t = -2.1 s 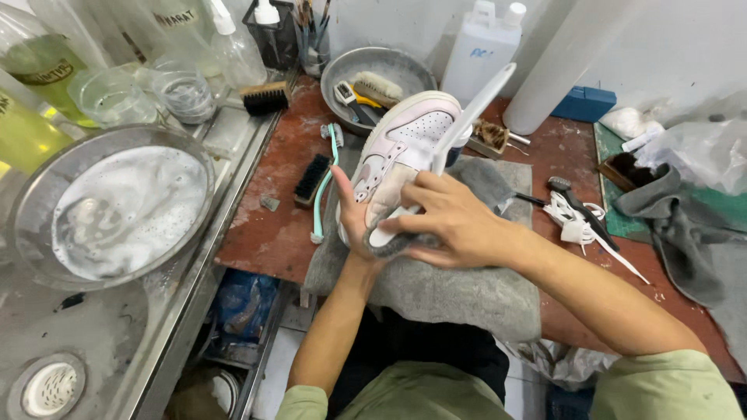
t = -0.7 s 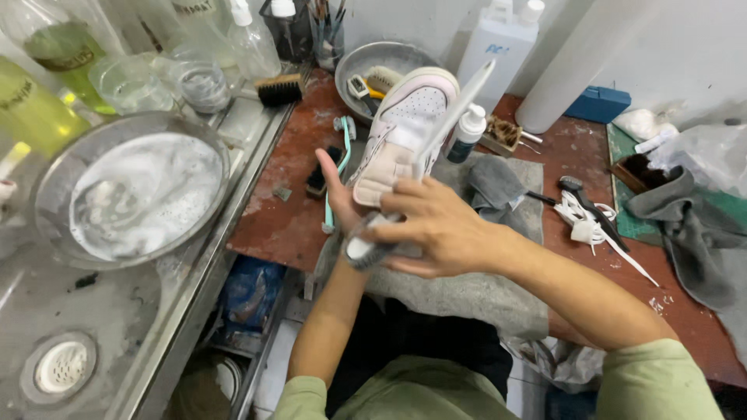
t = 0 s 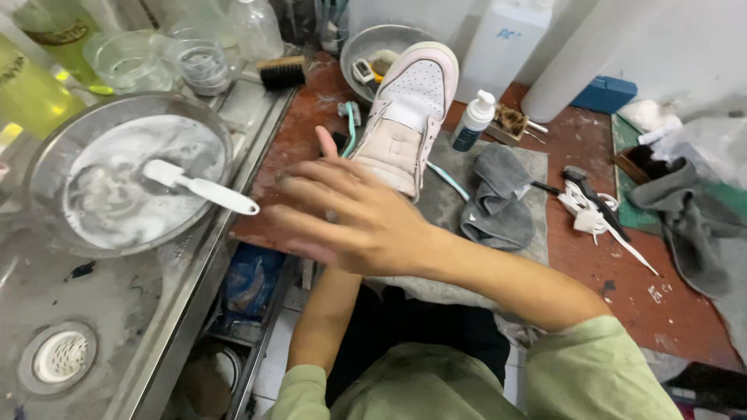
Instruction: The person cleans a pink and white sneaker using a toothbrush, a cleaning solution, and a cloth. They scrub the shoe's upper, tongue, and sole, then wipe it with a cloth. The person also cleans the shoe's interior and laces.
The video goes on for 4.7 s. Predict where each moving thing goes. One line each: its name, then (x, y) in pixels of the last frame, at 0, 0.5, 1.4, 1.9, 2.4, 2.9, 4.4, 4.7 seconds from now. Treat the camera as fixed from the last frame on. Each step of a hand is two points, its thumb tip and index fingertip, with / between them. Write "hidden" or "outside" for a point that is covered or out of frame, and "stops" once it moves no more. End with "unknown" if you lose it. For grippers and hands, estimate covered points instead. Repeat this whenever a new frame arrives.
pink and white sneaker: (404, 123) (442, 126) (427, 114) (410, 99) (397, 120) (423, 139) (444, 214) (444, 213)
small dark gray cloth: (500, 198) (581, 189) (467, 239) (518, 255) (523, 275) (430, 299) (520, 230) (520, 230)
left hand: (318, 142)/(390, 114) (342, 152)/(422, 121) (363, 184)/(436, 139) (337, 190)/(422, 130) (339, 195)/(353, 149) (339, 181)/(348, 161) (427, 176)/(446, 162) (425, 190)/(438, 178)
right hand: (279, 248)/(266, 221) (592, 161)/(593, 159) (437, 281)/(456, 238) (504, 252)/(502, 225) (536, 275)/(540, 249) (465, 304)/(443, 279) (481, 271)/(509, 182) (470, 277)/(497, 201)

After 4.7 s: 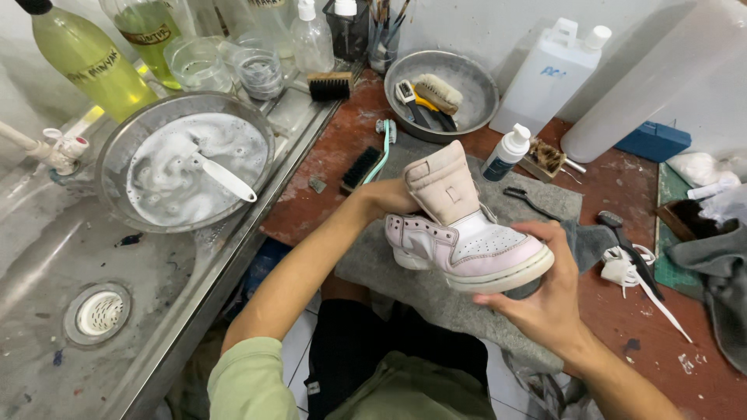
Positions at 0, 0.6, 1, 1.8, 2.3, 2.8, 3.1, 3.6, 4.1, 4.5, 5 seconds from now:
pink and white sneaker: (465, 239) (463, 325) (451, 348) (440, 244) (452, 253) (449, 261) (451, 254) (451, 262) (444, 258) (447, 247) (466, 247)
white long-handled scrub brush: (219, 175) (219, 175) (207, 156) (110, 284) (240, 84) (642, 199) (589, 214) (539, 182) (522, 189) (523, 204) (552, 169)
left hand: (450, 213)/(465, 204) (450, 301)/(445, 254) (472, 336)/(453, 322) (457, 302)/(444, 262) (449, 219)/(443, 191) (478, 242)/(448, 242) (472, 221)/(443, 237) (460, 216)/(450, 247) (460, 209)/(445, 240) (460, 205)/(450, 234) (466, 213)/(480, 202)
right hand: (480, 307)/(519, 235) (259, 251)/(264, 208) (226, 179)/(202, 157) (118, 278)/(128, 275) (244, 120)/(231, 104) (647, 207)/(668, 179) (575, 240)/(587, 220) (462, 275)/(460, 243) (461, 279)/(458, 246) (466, 275)/(464, 246) (476, 242)/(478, 216)

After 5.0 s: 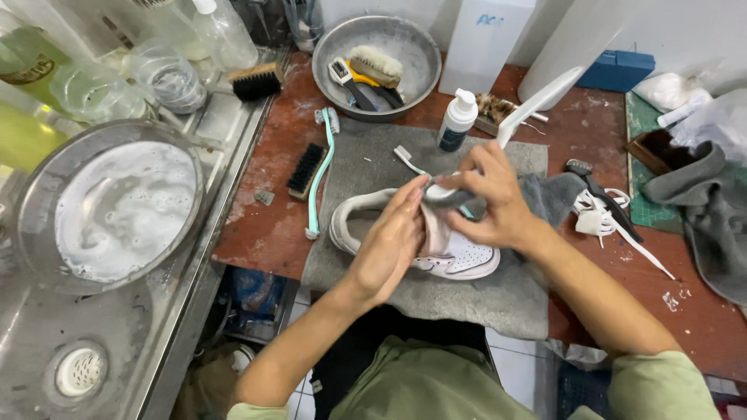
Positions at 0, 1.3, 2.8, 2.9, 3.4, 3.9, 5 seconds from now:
pink and white sneaker: (425, 239) (398, 236) (390, 228) (419, 241) (398, 239) (408, 230) (423, 219)
white long-handled scrub brush: (502, 138) (492, 164) (482, 179) (509, 154) (528, 196) (500, 196) (503, 203)
left hand: (416, 206)/(433, 186) (416, 178)/(453, 158) (408, 172)/(446, 149) (407, 176)/(445, 153) (444, 260)/(433, 212) (417, 224)/(417, 253) (402, 208)/(453, 217)
right hand: (437, 229)/(435, 202) (433, 262)/(426, 231) (434, 273)/(424, 239) (442, 251)/(436, 219) (474, 275)/(469, 245) (445, 284)/(443, 259) (446, 286)/(444, 260)

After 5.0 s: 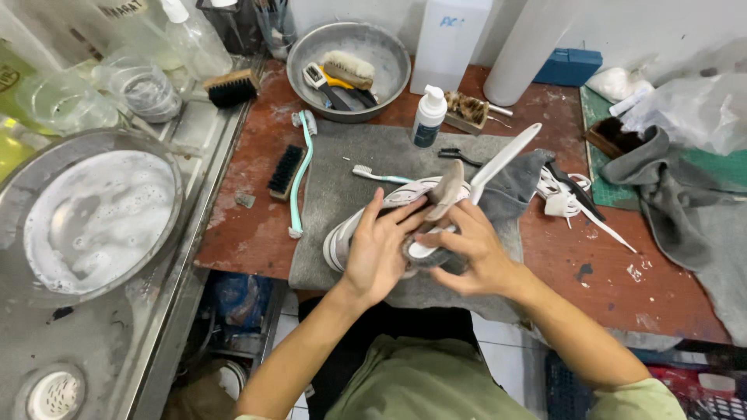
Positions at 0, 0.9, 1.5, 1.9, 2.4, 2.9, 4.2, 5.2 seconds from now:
pink and white sneaker: (403, 210) (404, 205) (405, 194) (402, 186) (362, 149) (347, 152) (382, 171) (367, 136)
white long-handled scrub brush: (476, 189) (470, 195) (464, 176) (495, 131) (240, 143) (120, 220) stops
small dark gray cloth: (511, 189) (511, 189) (511, 189) (511, 189) (511, 189) (511, 189) (448, 204) (381, 250)
left hand: (382, 199)/(431, 207) (370, 182)/(436, 182) (348, 183)/(428, 175) (355, 190)/(415, 176) (303, 198)/(326, 180) (268, 168)/(226, 186) (324, 199)/(367, 167) (343, 224)/(313, 203)
right hand: (429, 272)/(425, 248) (417, 278)/(424, 249) (424, 277)/(421, 246) (417, 235)/(420, 206) (208, 271)/(206, 233) (198, 287)/(168, 250) (459, 183)/(480, 167) (373, 297)/(361, 269)

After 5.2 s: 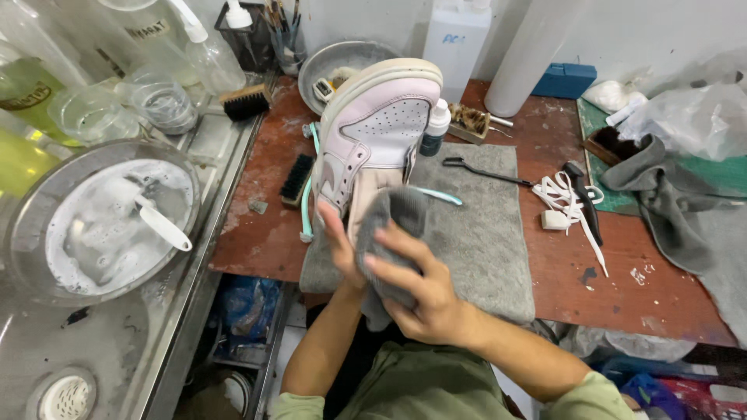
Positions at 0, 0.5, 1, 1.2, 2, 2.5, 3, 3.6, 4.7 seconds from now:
pink and white sneaker: (373, 146) (388, 158) (397, 175) (408, 176) (405, 247) (404, 241) (403, 243) (402, 244) (407, 251)
small dark gray cloth: (392, 245) (386, 283) (470, 237) stops
small foam pump bottle: (435, 128) (435, 128) (435, 128) (435, 128) (435, 128) (435, 128) (426, 175) (411, 175) (411, 139)
left hand: (352, 230)/(323, 211) (309, 209)/(366, 175) (300, 200)/(369, 185) (310, 198)/(395, 167) (380, 237)/(370, 189) (368, 204)/(359, 174) stops
right hand: (384, 294)/(372, 267) (398, 299)/(377, 291) (442, 262)/(465, 186) (401, 283)/(461, 191) (445, 240)/(420, 215) (425, 131)/(450, 83) (418, 187)/(392, 151) (415, 193)/(388, 170) (209, 214)/(203, 187)

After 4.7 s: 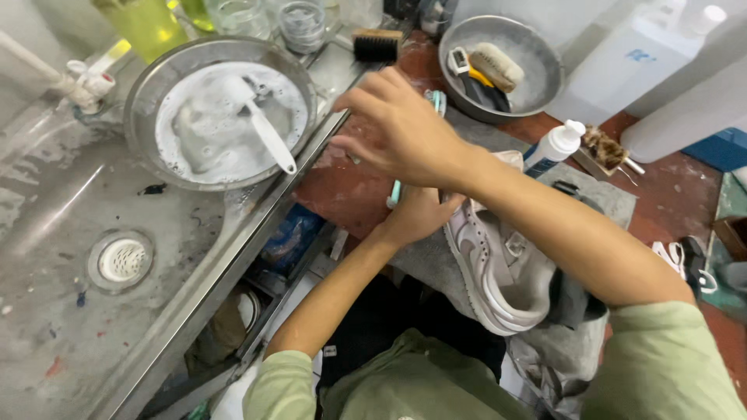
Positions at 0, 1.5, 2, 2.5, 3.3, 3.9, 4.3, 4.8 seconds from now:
white long-handled scrub brush: (264, 128) (412, 87) (615, 137) (565, 134) (560, 146) (539, 155) (558, 133) (536, 139)
left hand: (472, 190)/(474, 157) (459, 202)/(445, 200) (472, 165)/(486, 179) (465, 162)/(481, 164) (457, 162)/(478, 154) (453, 185)/(471, 189) (422, 177)/(445, 171) (428, 187)/(442, 161)
right hand: (336, 145)/(340, 115) (399, 101)/(402, 26) (599, 169)/(607, 145) (497, 219)/(496, 203) (494, 220)/(501, 208) (478, 246)/(477, 233) (474, 219)/(474, 204) (464, 223)/(461, 207)

